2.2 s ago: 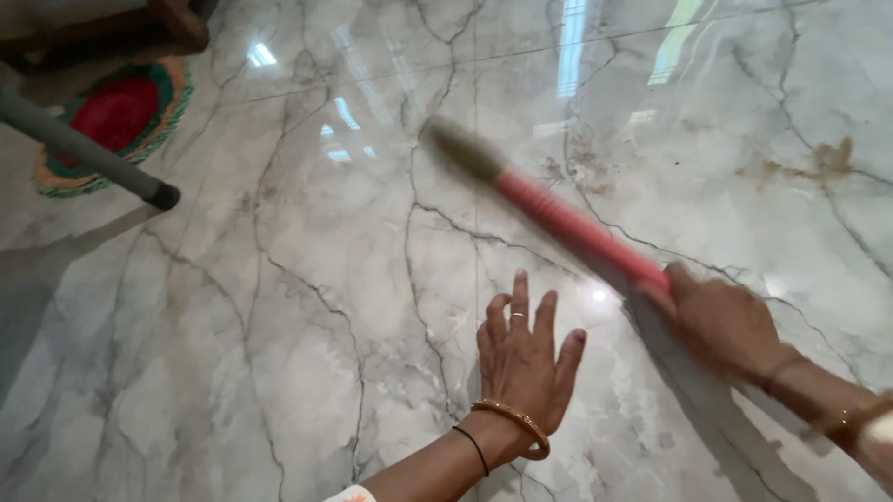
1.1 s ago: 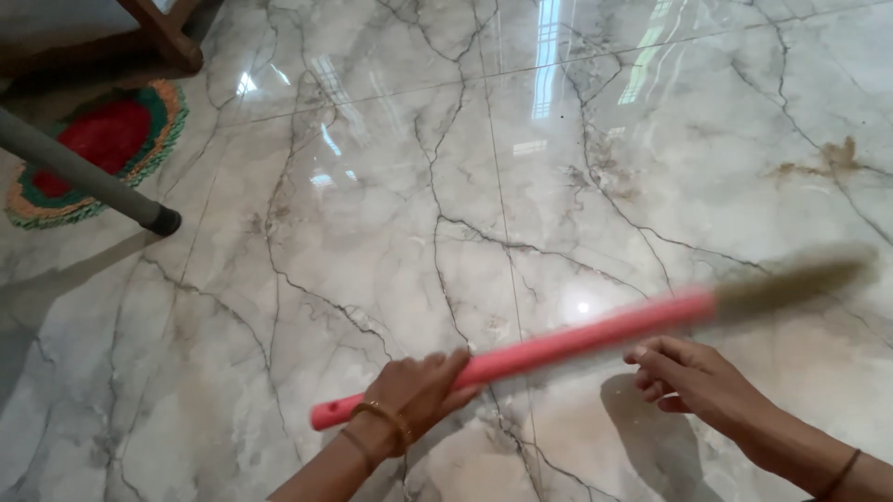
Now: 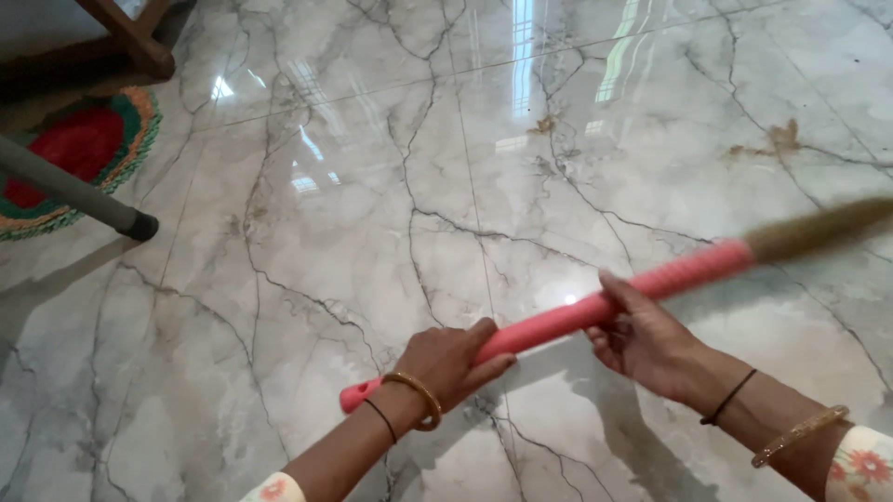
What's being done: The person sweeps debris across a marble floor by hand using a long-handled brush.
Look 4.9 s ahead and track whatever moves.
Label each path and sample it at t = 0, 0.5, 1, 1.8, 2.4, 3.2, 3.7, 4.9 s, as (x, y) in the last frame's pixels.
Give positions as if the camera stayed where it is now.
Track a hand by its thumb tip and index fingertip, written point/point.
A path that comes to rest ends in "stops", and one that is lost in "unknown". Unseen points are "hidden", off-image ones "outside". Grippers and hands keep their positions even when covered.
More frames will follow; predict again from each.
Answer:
pink-handled grass broom: (621, 298) (526, 268) (543, 305) (581, 292) (574, 273) (615, 293) (668, 336) (782, 352)
left hand: (507, 356)/(481, 342) (498, 303)/(476, 290) (509, 336)/(481, 324) (532, 332)/(505, 318) (515, 313)/(485, 301) (540, 312)/(522, 296) (579, 339)/(566, 315) (689, 349)/(676, 317)
right hand: (605, 283)/(598, 312) (618, 312)/(594, 336) (638, 289)/(620, 305) (636, 314)/(616, 324) (618, 290)/(601, 302) (682, 301)/(667, 308) (707, 305)/(690, 314) (743, 376)/(734, 377)

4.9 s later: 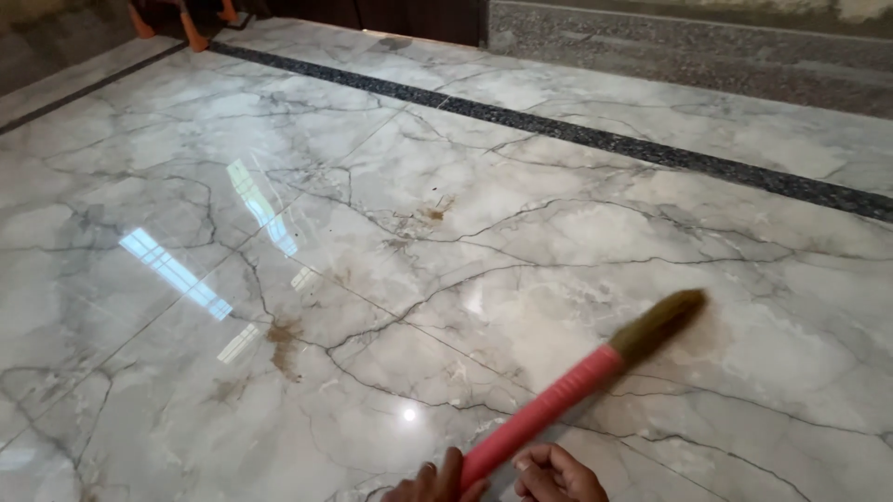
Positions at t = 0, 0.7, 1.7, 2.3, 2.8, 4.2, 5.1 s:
pink-handled grass broom: (527, 423) (525, 363) (513, 390) (477, 368) (563, 379) (615, 276) (711, 348)
left hand: (475, 478)/(450, 452) (490, 422)/(459, 405) (487, 429)/(455, 418) (450, 413)/(416, 412) (526, 417)/(487, 413) (617, 328)/(587, 333) (609, 390)/(612, 385)
right hand: (521, 465)/(518, 468) (563, 461)/(566, 467) (531, 361)/(526, 370) (567, 356)/(558, 360) (583, 362)/(587, 363) (682, 356)/(683, 374) (614, 316)/(604, 328)

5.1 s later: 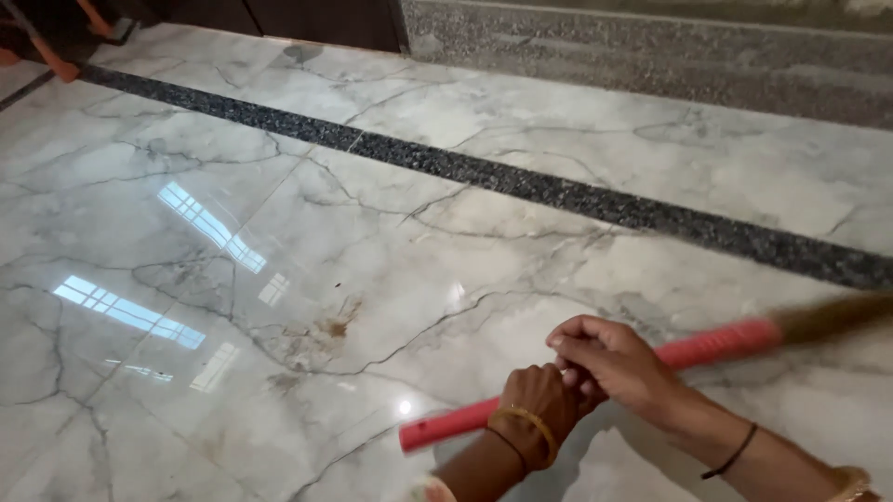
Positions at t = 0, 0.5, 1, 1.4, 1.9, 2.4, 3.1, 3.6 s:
pink-handled grass broom: (663, 357) (707, 440) (642, 402) (537, 301) (548, 363) (488, 329) (530, 305) (554, 305)
left hand: (568, 412)/(571, 405) (661, 486)/(616, 457) (623, 451)/(583, 445) (530, 332)/(500, 336) (504, 422)/(470, 415) (424, 382)/(397, 381) (485, 349)/(456, 349) (510, 354)/(479, 353)
right hand: (561, 340)/(554, 351) (634, 383)/(626, 387) (704, 419)/(690, 427) (678, 384)/(671, 398) (625, 363)/(620, 372) (547, 311)/(549, 327) (546, 285)/(549, 299) (572, 271)/(572, 281)

